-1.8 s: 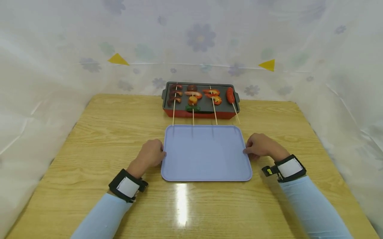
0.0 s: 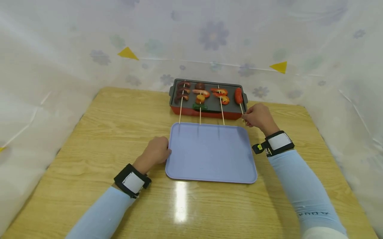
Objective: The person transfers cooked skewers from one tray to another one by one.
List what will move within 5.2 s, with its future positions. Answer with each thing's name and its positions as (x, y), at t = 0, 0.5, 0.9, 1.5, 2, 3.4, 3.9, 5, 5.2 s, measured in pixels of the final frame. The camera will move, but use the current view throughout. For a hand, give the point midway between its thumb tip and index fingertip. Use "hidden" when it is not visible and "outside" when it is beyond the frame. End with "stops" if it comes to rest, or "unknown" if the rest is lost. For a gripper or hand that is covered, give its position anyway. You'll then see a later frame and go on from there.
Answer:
red sausage skewer: (239, 96) (239, 97) (239, 97) (240, 95) (243, 103) (244, 133) (242, 141) stops
right hand: (245, 118) (244, 117) (244, 116) (246, 116) (250, 126) (254, 162) (252, 169) (253, 160) (248, 154)

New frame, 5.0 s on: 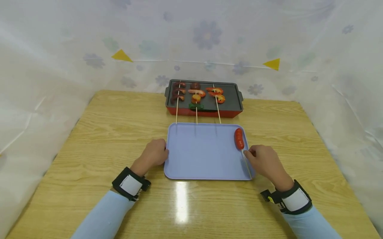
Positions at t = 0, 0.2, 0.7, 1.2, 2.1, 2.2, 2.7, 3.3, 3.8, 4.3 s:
two-shrimp skewer: (217, 97) (217, 97) (217, 97) (217, 97) (216, 98) (216, 98) (215, 97) (221, 96) (225, 101) (225, 118)
right hand: (250, 157) (245, 151) (234, 134) (227, 116) (219, 115) (219, 115) (218, 115) (224, 117) (228, 127) (229, 147)

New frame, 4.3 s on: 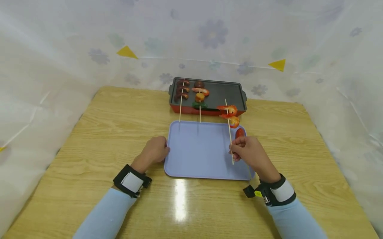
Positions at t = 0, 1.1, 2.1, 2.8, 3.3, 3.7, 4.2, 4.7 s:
two-shrimp skewer: (229, 118) (226, 139) stops
left hand: (169, 150) (168, 150) (169, 150) (169, 149) (169, 149) (167, 148) (188, 119) (203, 116)
right hand: (232, 147) (229, 167) (230, 169) (254, 146) (251, 149) stops

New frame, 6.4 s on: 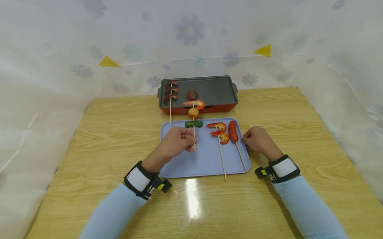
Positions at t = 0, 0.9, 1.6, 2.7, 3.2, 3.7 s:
mixed vegetable and shrimp skewer: (193, 113) (198, 137) (200, 140) stops
left hand: (198, 139) (203, 166) (206, 165) (184, 127) (174, 114) (174, 114)

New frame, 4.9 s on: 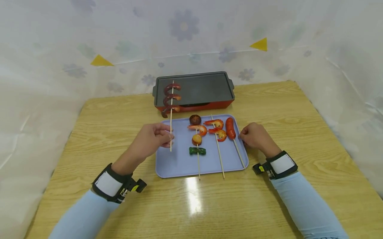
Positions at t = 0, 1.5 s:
dark octopus tentacle skewer: (172, 107) (177, 139)
left hand: (173, 134) (181, 164)

